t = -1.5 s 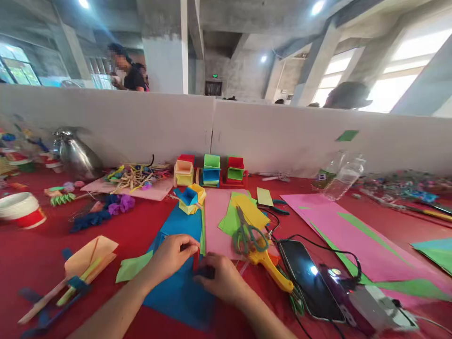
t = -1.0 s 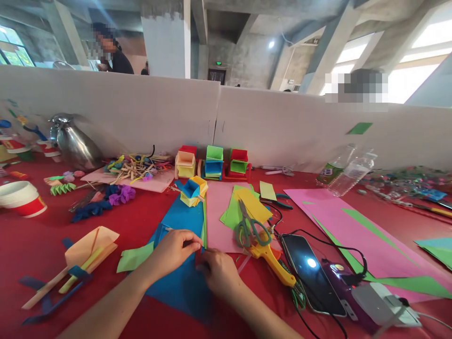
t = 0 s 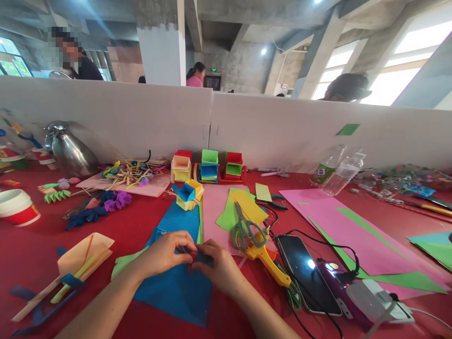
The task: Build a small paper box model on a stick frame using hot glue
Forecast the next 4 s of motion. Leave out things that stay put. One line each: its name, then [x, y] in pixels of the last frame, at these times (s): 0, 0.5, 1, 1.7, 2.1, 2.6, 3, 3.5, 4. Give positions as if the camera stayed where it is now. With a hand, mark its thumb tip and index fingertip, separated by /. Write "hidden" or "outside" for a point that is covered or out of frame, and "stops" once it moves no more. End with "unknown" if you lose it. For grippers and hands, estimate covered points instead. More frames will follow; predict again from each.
red paper strip frame: [194, 257] [196, 267] stops
yellow hot glue gun: [263, 256] [263, 253] [280, 248] [250, 269] [230, 283] [228, 283] [229, 283] [232, 284] [261, 245]
left hand: [194, 259]/[198, 256] [198, 257]/[201, 252] [200, 260]/[208, 253] [200, 260]/[209, 249] stops
right hand: [192, 265]/[191, 251] [264, 246]/[268, 246] [286, 261]/[286, 250] unknown

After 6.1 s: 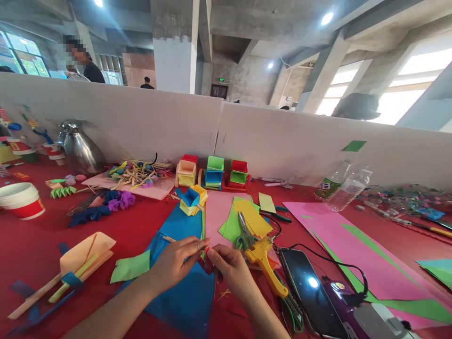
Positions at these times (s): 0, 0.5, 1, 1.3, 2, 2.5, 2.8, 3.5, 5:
right hand: [208, 247]/[208, 264] [207, 247]/[208, 264] [207, 247]/[208, 265] [207, 246]/[208, 265] [207, 246]/[206, 261] [206, 249]/[206, 256] [204, 252]/[205, 259] stops

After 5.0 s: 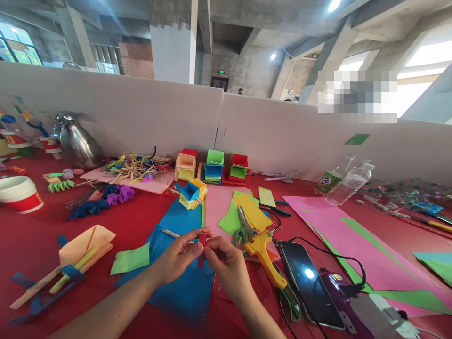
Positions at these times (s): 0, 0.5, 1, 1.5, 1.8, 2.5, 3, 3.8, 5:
left hand: [203, 243]/[211, 228] [205, 245]/[213, 230] [208, 249]/[216, 235] [209, 250]/[217, 235] [207, 250]/[212, 230] [207, 251]/[213, 237] [206, 248]/[212, 239] [205, 244]/[209, 237] [205, 244]/[208, 238]
right hand: [204, 248]/[204, 256] [207, 245]/[205, 237] [209, 244]/[205, 238] stops

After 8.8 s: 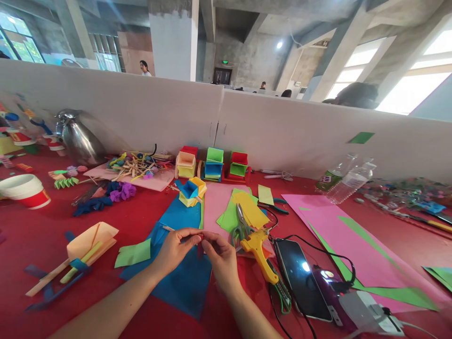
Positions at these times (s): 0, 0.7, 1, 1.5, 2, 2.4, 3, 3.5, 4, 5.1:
red paper strip frame: [201, 247] [194, 236] [193, 236] [191, 238] [195, 237] [198, 235] [200, 243] stops
left hand: [201, 236]/[206, 230] [186, 221]/[192, 219] [189, 223]/[195, 222] [190, 223]/[196, 225] [192, 223]/[197, 227] [194, 230]/[197, 223] [200, 238]/[201, 235] [201, 243]/[197, 241] stops
right hand: [203, 240]/[202, 234] [200, 250]/[197, 243] [195, 255]/[190, 253] [197, 256]/[195, 244] [207, 240]/[205, 238] [206, 241]/[205, 234] [203, 244]/[204, 237] [205, 245]/[201, 241] stops

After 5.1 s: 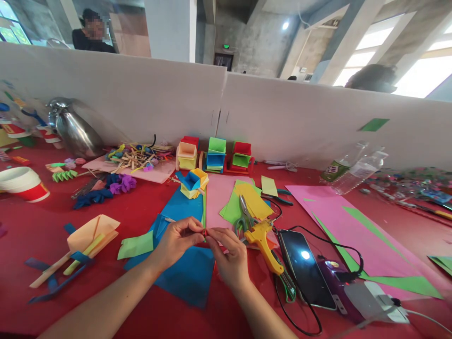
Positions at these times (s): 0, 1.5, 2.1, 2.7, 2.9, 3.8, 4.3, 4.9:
red paper strip frame: [205, 236] [202, 243] [204, 242] [203, 247] stops
left hand: [205, 237]/[199, 237] [203, 231]/[202, 237] [204, 239]/[197, 248] [203, 244]/[197, 251] [203, 245]/[195, 252] [203, 247]/[192, 253] [200, 236]/[199, 243] [205, 236]/[207, 232]
right hand: [210, 238]/[204, 232] [209, 238]/[204, 235] [208, 241]/[207, 242] [207, 244]/[205, 244] [207, 246]/[206, 246] [207, 248]/[205, 249] [208, 244]/[201, 236] [210, 239]/[203, 230]

